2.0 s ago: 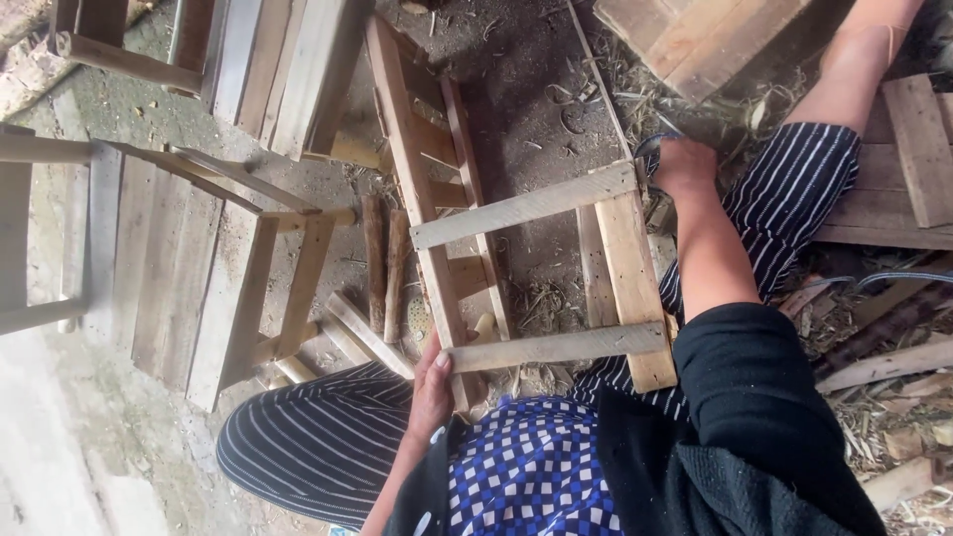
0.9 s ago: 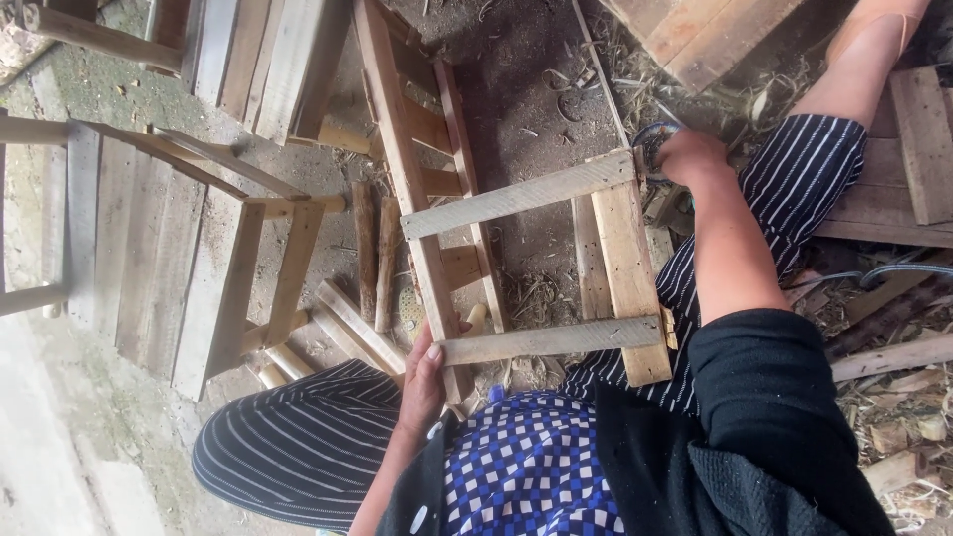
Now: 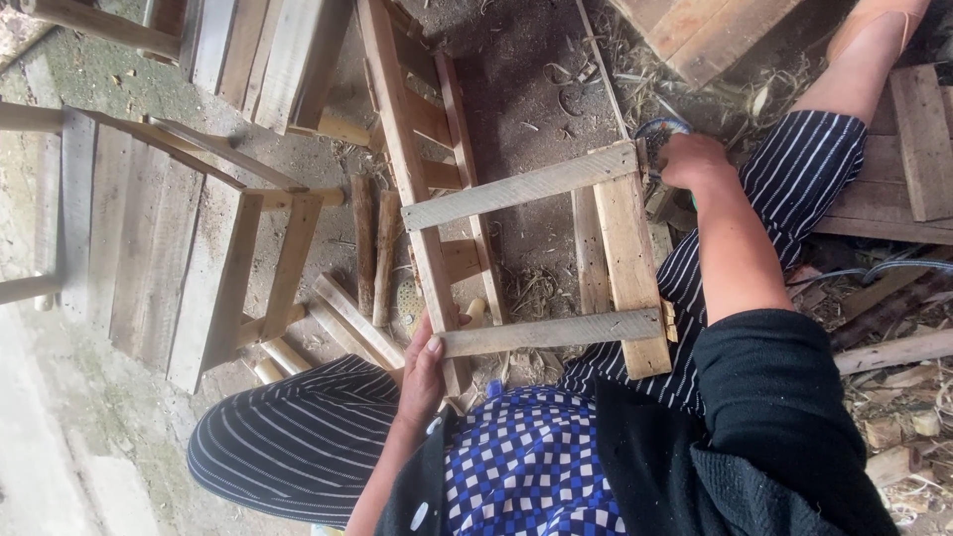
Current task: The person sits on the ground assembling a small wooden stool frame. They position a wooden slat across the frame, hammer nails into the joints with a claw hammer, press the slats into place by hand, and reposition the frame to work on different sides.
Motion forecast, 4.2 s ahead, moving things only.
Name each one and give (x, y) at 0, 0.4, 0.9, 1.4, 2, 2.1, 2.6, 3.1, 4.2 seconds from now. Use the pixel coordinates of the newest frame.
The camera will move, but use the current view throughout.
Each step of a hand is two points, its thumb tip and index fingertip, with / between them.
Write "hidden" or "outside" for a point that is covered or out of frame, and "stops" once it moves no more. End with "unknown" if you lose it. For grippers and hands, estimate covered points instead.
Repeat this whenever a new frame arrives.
right hand: (675, 170)/(663, 170) (674, 168)/(660, 173) (671, 152)/(661, 158) (669, 134)/(668, 131) (682, 126)/(676, 125) (677, 129)/(675, 129) (666, 171)/(656, 168) (669, 172)/(656, 164) (674, 161)/(671, 152)

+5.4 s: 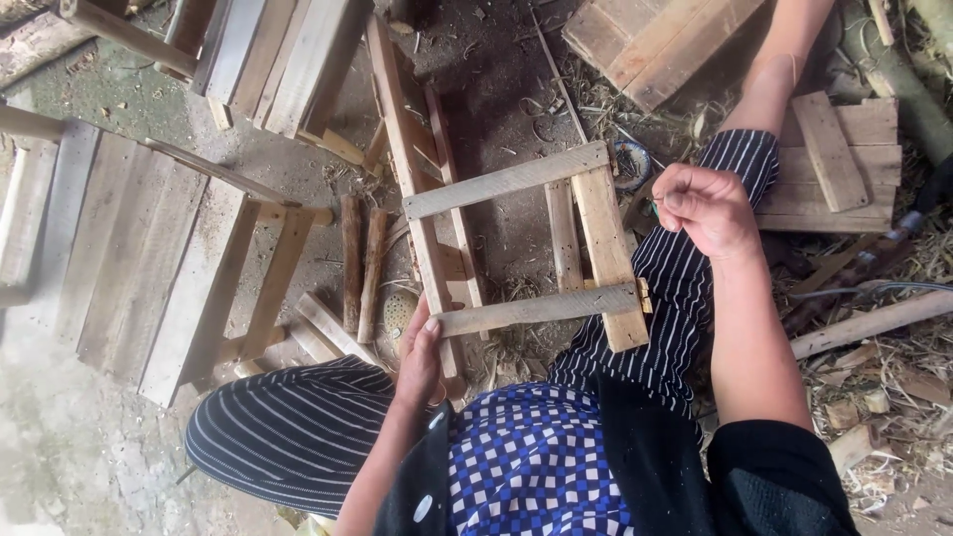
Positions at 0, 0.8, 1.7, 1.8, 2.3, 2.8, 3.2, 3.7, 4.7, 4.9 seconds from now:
small round tin of nails: (628, 164) (628, 164) (628, 174) (626, 175) (628, 143) (659, 80) stops
right hand: (667, 198)/(663, 198) (652, 168)/(652, 164) (650, 164)/(655, 169) (648, 167)/(652, 173) (651, 148)/(659, 131) (675, 100)/(681, 88) (675, 133)/(671, 138) (663, 108)/(663, 108) (658, 107)/(654, 97) (660, 100)/(666, 81)

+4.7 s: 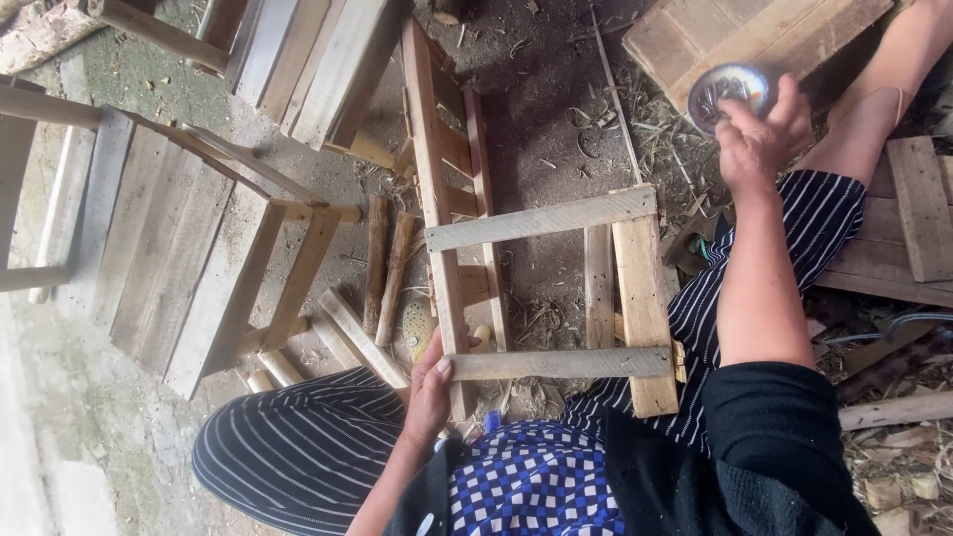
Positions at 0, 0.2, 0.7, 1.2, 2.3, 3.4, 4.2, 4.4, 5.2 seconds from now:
right hand: (726, 121)/(722, 108) (730, 118)/(739, 92) (694, 133)/(729, 111) (691, 131)/(735, 99) (737, 112)/(745, 113) (703, 84)/(775, 63) unknown

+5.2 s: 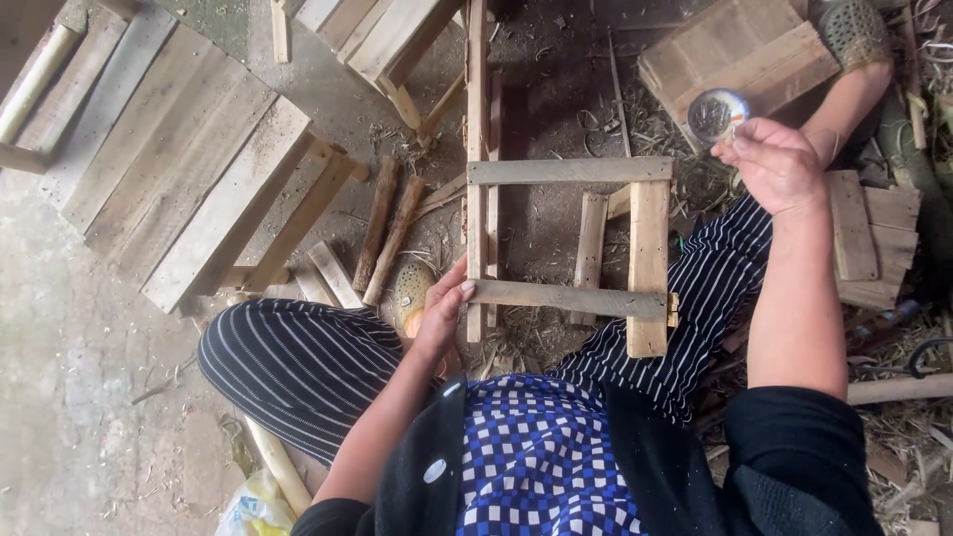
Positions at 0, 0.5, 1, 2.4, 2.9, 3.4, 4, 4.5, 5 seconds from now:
small metal nail: hidden hidden hidden (727, 125) (745, 88) (733, 104) (687, 148) (552, 241) (480, 256)
left hand: (474, 288)/(471, 255) (473, 282)/(469, 250) (474, 287)/(470, 252) (471, 291)/(467, 255) (473, 290)/(468, 254) (472, 289)/(469, 255) (470, 289)/(471, 254) (478, 269)/(474, 236) (471, 261)/(469, 229)
right hand: (739, 145)/(730, 137) (757, 121)/(753, 121) (732, 130)/(728, 128) (745, 107)/(743, 104) (756, 88)/(756, 80) (745, 108)/(734, 95) (695, 159)/(688, 139) (559, 244)/(555, 236) (486, 257)/(479, 245)

